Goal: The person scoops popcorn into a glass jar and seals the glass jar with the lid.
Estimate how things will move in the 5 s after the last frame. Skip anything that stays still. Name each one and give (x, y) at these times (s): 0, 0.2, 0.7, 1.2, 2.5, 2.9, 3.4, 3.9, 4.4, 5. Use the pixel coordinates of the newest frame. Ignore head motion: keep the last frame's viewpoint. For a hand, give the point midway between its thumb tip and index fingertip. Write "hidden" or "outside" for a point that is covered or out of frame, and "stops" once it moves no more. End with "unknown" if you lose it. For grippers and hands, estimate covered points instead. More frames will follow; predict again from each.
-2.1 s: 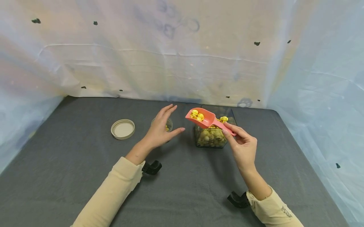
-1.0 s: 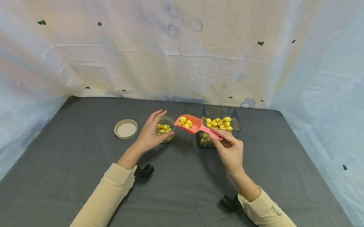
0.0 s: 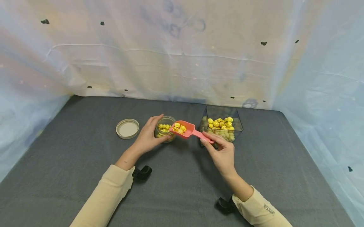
pink plastic scoop: (189, 130) (188, 129) (187, 127) (186, 125) (187, 130) (188, 128) (193, 122) (201, 116) (215, 112) (229, 112)
left hand: (164, 126) (164, 126) (164, 126) (164, 126) (164, 126) (165, 126) (169, 123) (176, 119) (190, 115) (202, 114)
right hand: (200, 137) (199, 135) (196, 133) (193, 126) (197, 139) (199, 138) (205, 134) (214, 129) (228, 124) (242, 123)

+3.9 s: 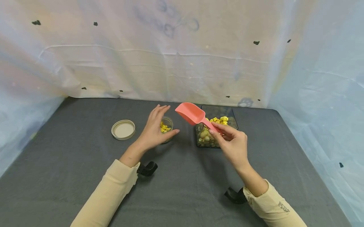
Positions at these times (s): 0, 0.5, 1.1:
pink plastic scoop: (196, 115) (209, 111) (223, 111)
left hand: (172, 119) (185, 115) (197, 114)
right hand: (209, 128) (223, 123) (237, 121)

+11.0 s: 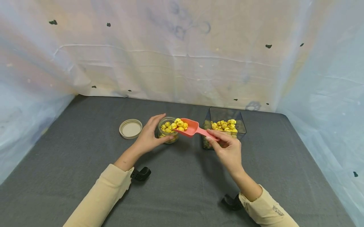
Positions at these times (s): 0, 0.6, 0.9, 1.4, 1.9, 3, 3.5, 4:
pink plastic scoop: (192, 127) (190, 129) (189, 128) (188, 126) (187, 125) (191, 130) (195, 127) (205, 121)
left hand: (167, 126) (165, 127) (165, 127) (165, 127) (165, 127) (165, 127) (168, 125) (177, 120)
right hand: (205, 135) (202, 136) (200, 135) (198, 130) (197, 127) (201, 139) (206, 137) (218, 133)

